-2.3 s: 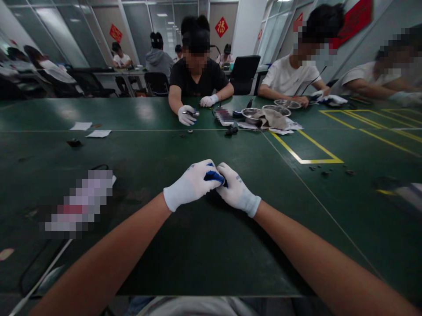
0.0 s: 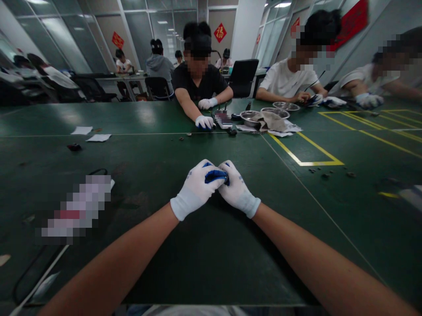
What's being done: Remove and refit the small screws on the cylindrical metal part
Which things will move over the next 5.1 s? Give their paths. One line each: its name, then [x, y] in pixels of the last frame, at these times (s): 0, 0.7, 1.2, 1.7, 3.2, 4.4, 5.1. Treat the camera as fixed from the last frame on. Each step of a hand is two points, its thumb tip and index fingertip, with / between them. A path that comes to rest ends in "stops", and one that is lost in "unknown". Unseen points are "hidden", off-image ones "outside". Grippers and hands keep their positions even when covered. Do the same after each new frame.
black cylindrical part with silver metal rim: [224, 178] [223, 176] [229, 172] [229, 172] [221, 177] [204, 164] [206, 166]
left hand: [222, 179]/[222, 177] [218, 175]/[216, 170] [214, 183]/[217, 182] [210, 184]/[210, 179] [222, 177]/[215, 173] [209, 164]/[203, 159] [210, 166]/[204, 160]
right hand: [217, 181]/[218, 180] [219, 180]/[218, 178] [226, 177]/[224, 173] [226, 179]/[222, 172] [218, 182]/[216, 178] unknown

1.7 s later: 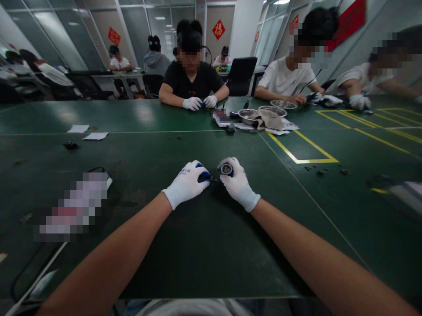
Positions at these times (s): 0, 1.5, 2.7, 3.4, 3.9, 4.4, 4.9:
black cylindrical part with silver metal rim: [226, 169] [219, 174] [202, 162] [203, 164] [202, 161] [203, 156] [214, 159]
left hand: [207, 182]/[208, 177] [219, 175]/[213, 170] [207, 162]/[201, 157] [208, 164]/[201, 158] [204, 164]/[201, 152] [202, 160]/[204, 149] [216, 165]/[214, 149]
right hand: [224, 176]/[220, 170] [215, 180]/[214, 176] unknown

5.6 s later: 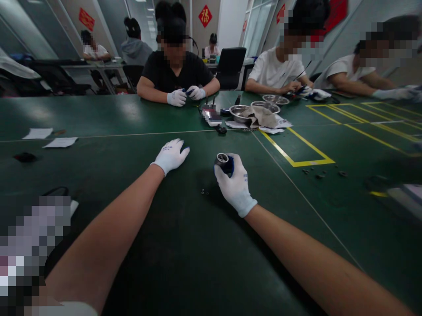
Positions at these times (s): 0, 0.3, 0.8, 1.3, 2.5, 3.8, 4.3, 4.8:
black cylindrical part with silver metal rim: [224, 162] [225, 161] [194, 167] [180, 161] stops
left hand: [189, 149]/[186, 144] [205, 174]/[208, 168] [198, 171]/[195, 161] [186, 161]/[183, 158] [185, 160]/[183, 158] stops
right hand: [216, 165]/[220, 159] [218, 164]/[222, 158] [204, 176]/[204, 159] [202, 177]/[198, 174] [300, 166]/[299, 166] [252, 182]/[256, 170] [286, 175]/[291, 164] [195, 196]/[197, 169]

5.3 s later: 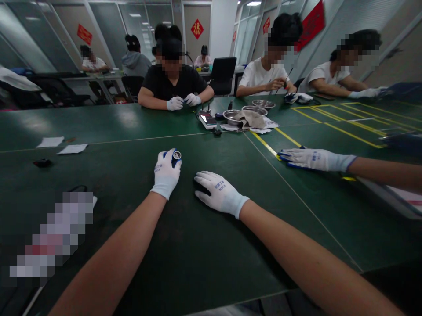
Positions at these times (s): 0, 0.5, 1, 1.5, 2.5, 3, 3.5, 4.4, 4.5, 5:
black cylindrical part with silver metal rim: [176, 157] [188, 160] [206, 168] stops
left hand: [179, 162]/[176, 151] [189, 165]/[189, 152] [202, 175]/[206, 167] stops
right hand: [195, 194]/[193, 180] [202, 177]/[201, 165] [203, 175]/[200, 168] [205, 174]/[202, 172] [206, 175]/[205, 172] stops

